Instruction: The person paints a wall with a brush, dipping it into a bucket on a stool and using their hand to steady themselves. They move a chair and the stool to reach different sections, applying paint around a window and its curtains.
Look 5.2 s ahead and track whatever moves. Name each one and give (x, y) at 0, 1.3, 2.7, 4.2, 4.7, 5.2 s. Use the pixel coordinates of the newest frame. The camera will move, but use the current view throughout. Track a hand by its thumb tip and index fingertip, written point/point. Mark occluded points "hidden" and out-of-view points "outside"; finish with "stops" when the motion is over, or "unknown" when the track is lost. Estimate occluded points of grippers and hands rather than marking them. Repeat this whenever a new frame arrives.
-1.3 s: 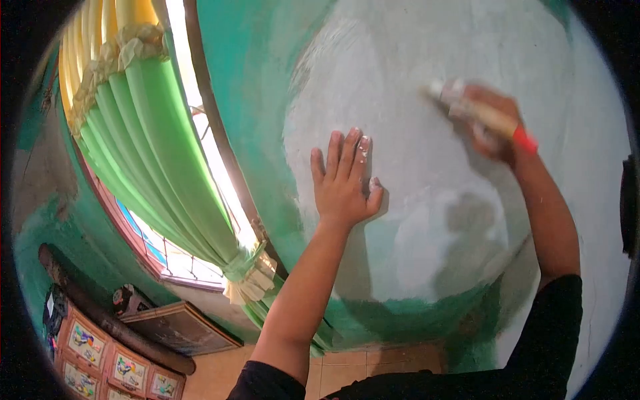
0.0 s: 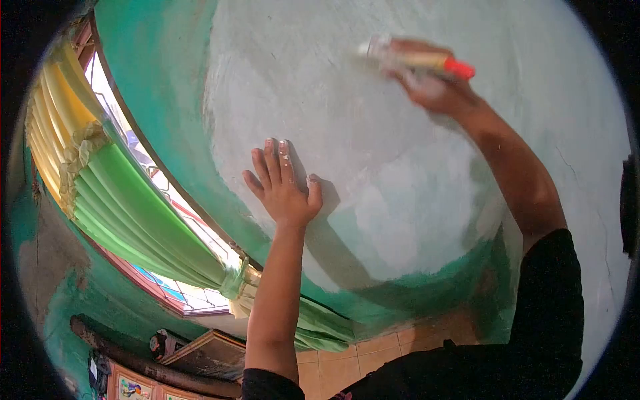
paintbrush with red-tipped wooden handle: (412, 60) (503, 79) (489, 131) (505, 173) (485, 173) (520, 103)
right hand: (396, 88)/(381, 69) (474, 87)/(477, 69) (481, 126)/(481, 111) (494, 165)/(498, 154) (483, 159)/(484, 144) (509, 96)/(513, 87)

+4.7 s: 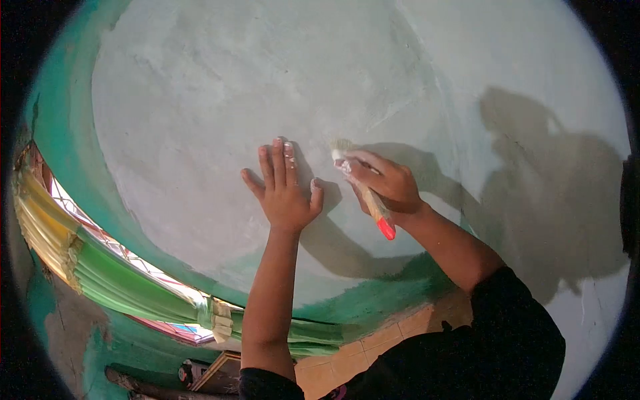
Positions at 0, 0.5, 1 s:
paintbrush with red-tipped wooden handle: (363, 190) (399, 79) (251, 119)
left hand: (311, 183)/(286, 146) (226, 206)/(204, 176) (215, 227)/(197, 198)
right hand: (361, 173)/(352, 157) (378, 77)/(382, 61) (247, 133)/(225, 129)

